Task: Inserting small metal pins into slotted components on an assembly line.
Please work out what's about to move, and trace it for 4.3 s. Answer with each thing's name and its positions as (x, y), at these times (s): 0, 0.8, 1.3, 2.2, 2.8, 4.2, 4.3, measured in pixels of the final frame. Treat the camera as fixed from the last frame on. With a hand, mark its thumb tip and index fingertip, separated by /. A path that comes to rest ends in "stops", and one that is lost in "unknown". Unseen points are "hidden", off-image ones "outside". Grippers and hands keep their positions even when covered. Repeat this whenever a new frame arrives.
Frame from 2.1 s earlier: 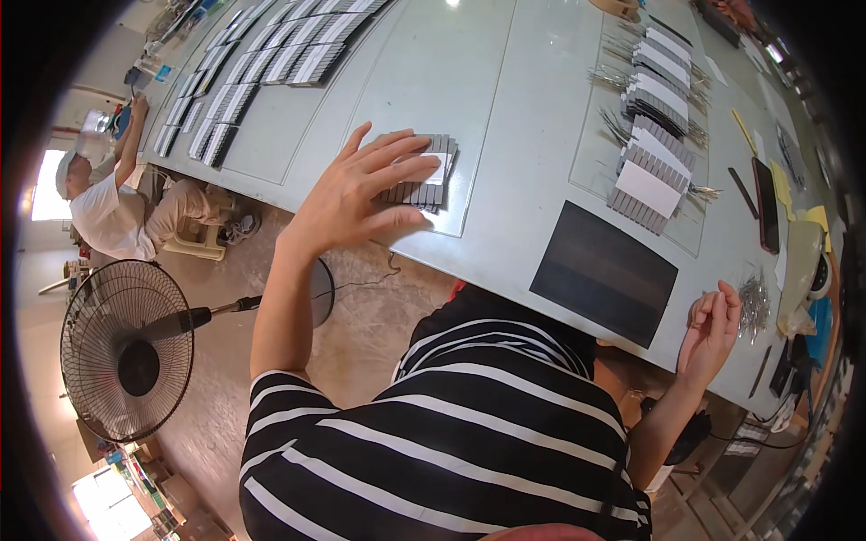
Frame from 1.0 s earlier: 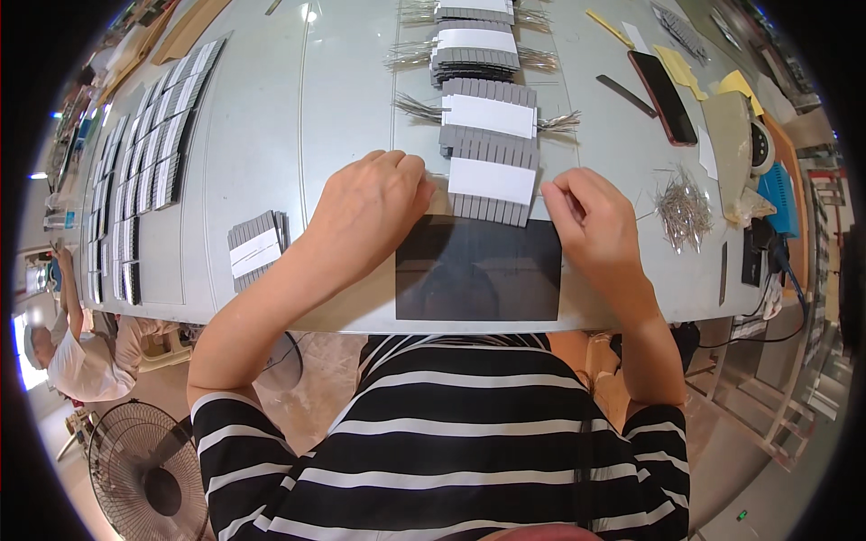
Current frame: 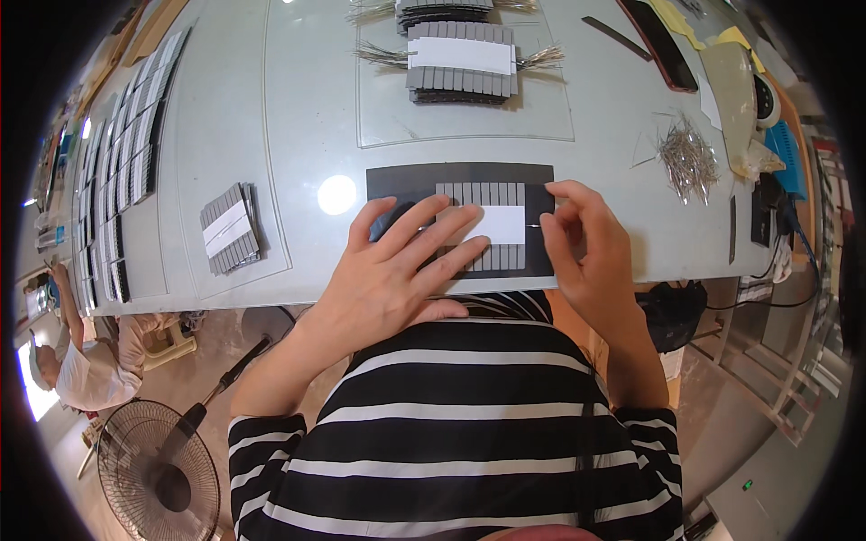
left hand: (463, 310)/(475, 241) (463, 307)/(479, 245) (466, 310)/(483, 243) (435, 285)/(424, 241) (425, 245)/(417, 223) (459, 259)/(465, 230) (459, 260)/(466, 231)
right hand: (543, 222)/(551, 192) (525, 286)/(535, 236) (497, 295)/(504, 238) (485, 300)/(484, 240) (482, 300)/(485, 243) stops

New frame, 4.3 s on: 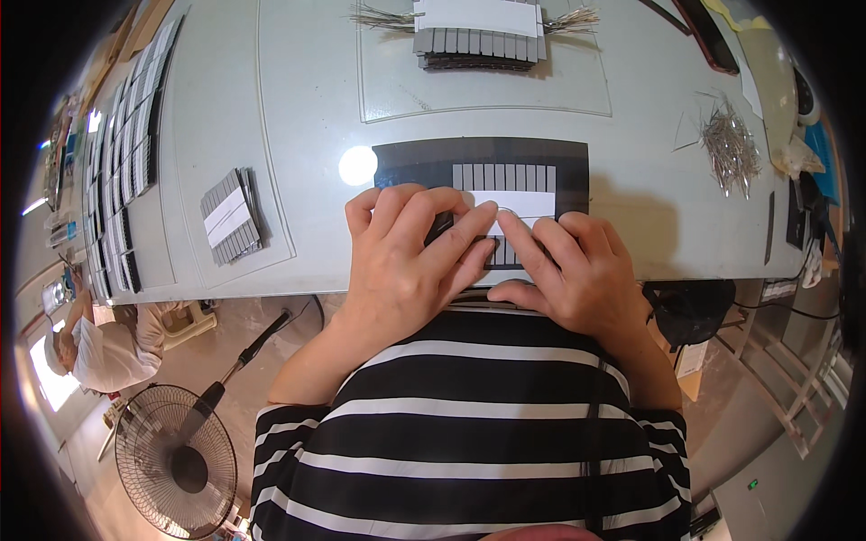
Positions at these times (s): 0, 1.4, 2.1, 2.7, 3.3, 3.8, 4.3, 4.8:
left hand: (479, 244)/(486, 212) (486, 257)/(506, 220) (485, 257)/(491, 222) stops
right hand: (498, 287)/(510, 221) (536, 228)/(527, 192) (544, 227)/(518, 205) (547, 246)/(536, 211) (539, 227)/(532, 207) (544, 229)/(536, 215) (550, 224)/(533, 201) (539, 222)/(531, 210)

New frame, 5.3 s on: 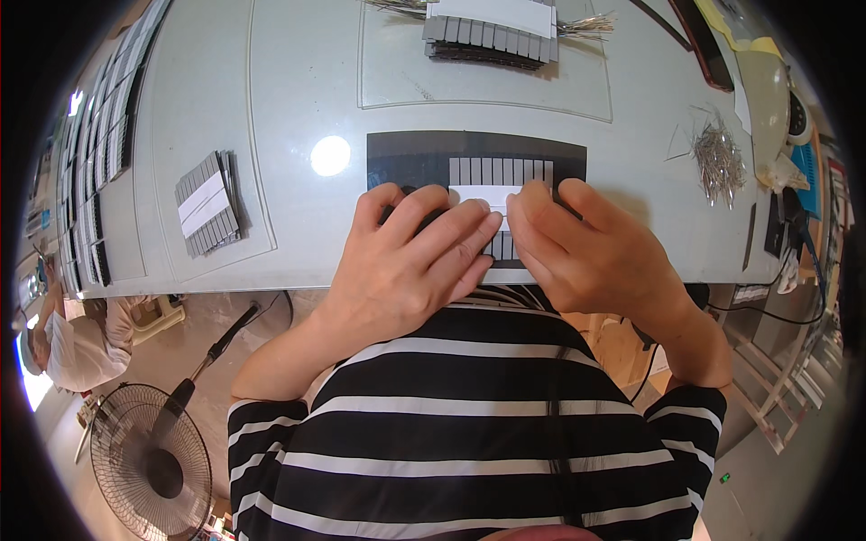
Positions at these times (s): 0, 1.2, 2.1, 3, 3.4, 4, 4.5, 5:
gray slotted card with white band and wire tie: (498, 203) (506, 203) (481, 198) (473, 190) (477, 189) (509, 202) stops
small piece of clear tape: hidden hidden hidden (777, 167) (769, 163) (562, 204) (543, 195) (530, 201)
left hand: (473, 256)/(483, 217) (471, 254)/(496, 210) (428, 243)/(467, 204) (417, 234)/(454, 197) (420, 234)/(460, 197) (471, 245)/(508, 205) (477, 249)/(511, 207) unknown
right hand: (538, 229)/(531, 207) (516, 262)/(530, 217) (802, 175)/(802, 173) (785, 168)/(779, 175) (774, 178)/(772, 183) (572, 213)/(573, 189) (560, 206)/(560, 192) (541, 212)/(544, 205)

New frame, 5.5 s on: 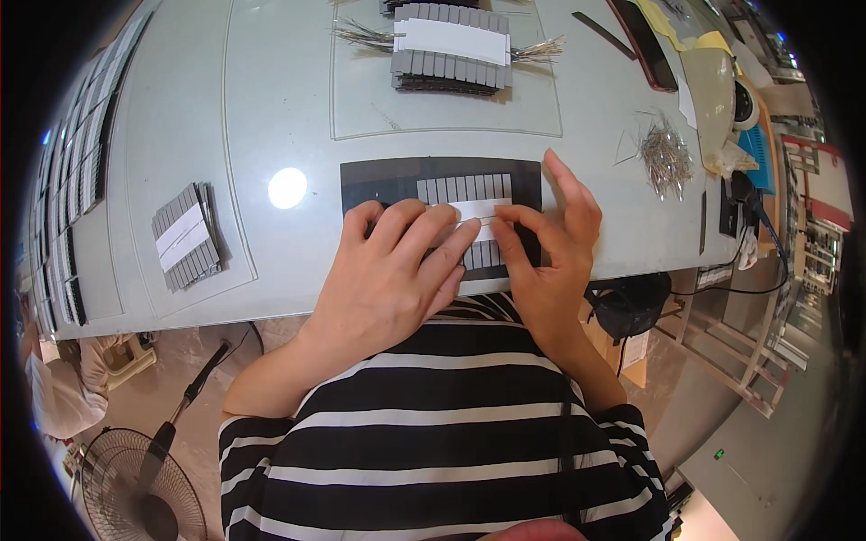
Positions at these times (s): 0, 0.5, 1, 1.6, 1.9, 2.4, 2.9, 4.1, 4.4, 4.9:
gray slotted card with white band and wire tie: (471, 219) (477, 219) (476, 220) (446, 280) (212, 274) (182, 244) stops
gray slotted card with white band and wire tie: (451, 41) (451, 41) (451, 41) (451, 41) (451, 41) (451, 41) (451, 41) (440, 77) (443, 77) (449, 94)
right hand: (497, 227)/(503, 213) (488, 226)/(524, 169) (525, 166)/(545, 131) (557, 160)/(563, 136) (562, 159)/(567, 136) (559, 167)/(566, 145) (537, 174)/(541, 153) (508, 85)/(508, 95) (506, 85)/(508, 92) (520, 107)/(517, 114)

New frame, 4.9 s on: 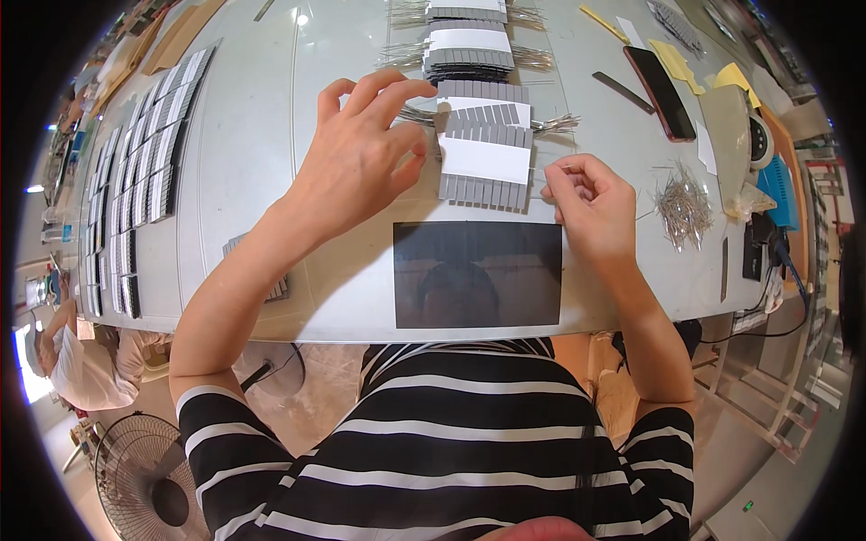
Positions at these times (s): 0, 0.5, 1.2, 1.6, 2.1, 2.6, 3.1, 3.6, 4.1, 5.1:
gray slotted card with white band and wire tie: (486, 162) (500, 172) (503, 175) (505, 256) (495, 285) (496, 285) (497, 284) (497, 283) (485, 281) (496, 287)
left hand: (409, 152)/(403, 150) (416, 158)/(419, 146) (414, 153)/(415, 152) (402, 248)/(411, 246) (401, 298)/(409, 286) (472, 342)/(479, 306) (473, 344)/(479, 293) (474, 347)/(483, 295) (461, 342)/(470, 295) (449, 322)/(441, 285)
right hand: (549, 170)/(547, 176) (557, 183)/(555, 189) (562, 185)/(558, 189) (571, 258)/(571, 259) (556, 284)/(567, 279) (559, 283)/(569, 279) (534, 289)/(544, 290) (529, 323)/(551, 282) (484, 342)/(493, 295) (497, 343)/(497, 295)

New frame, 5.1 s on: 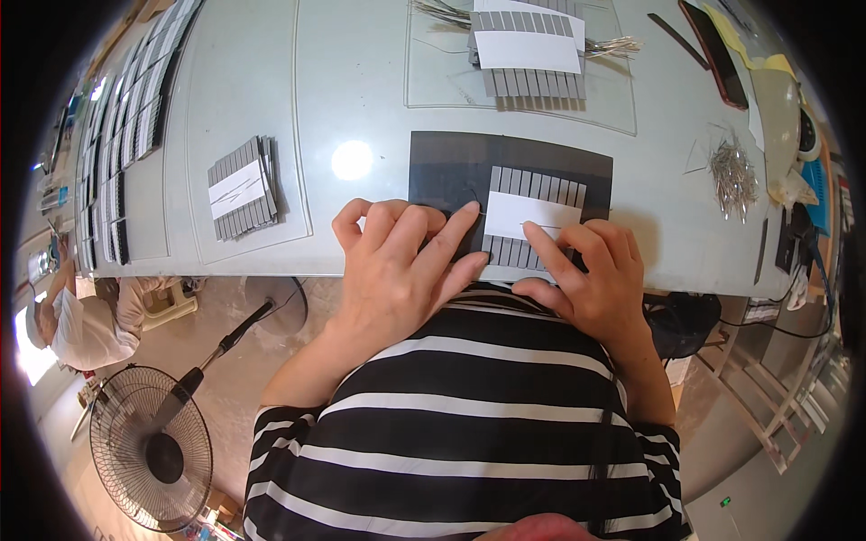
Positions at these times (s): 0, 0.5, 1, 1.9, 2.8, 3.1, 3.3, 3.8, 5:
gray slotted card with white band and wire tie: (533, 219) (534, 218) (535, 219) (540, 212) (533, 203) (550, 210) stops
left hand: (471, 257)/(465, 212) (482, 265)/(498, 222) (511, 235)/(515, 189) (471, 232)/(518, 192) (456, 253)/(460, 208) (430, 250)/(429, 194) (388, 212)/(376, 159) (348, 229)/(329, 173) (432, 198)/(427, 145)

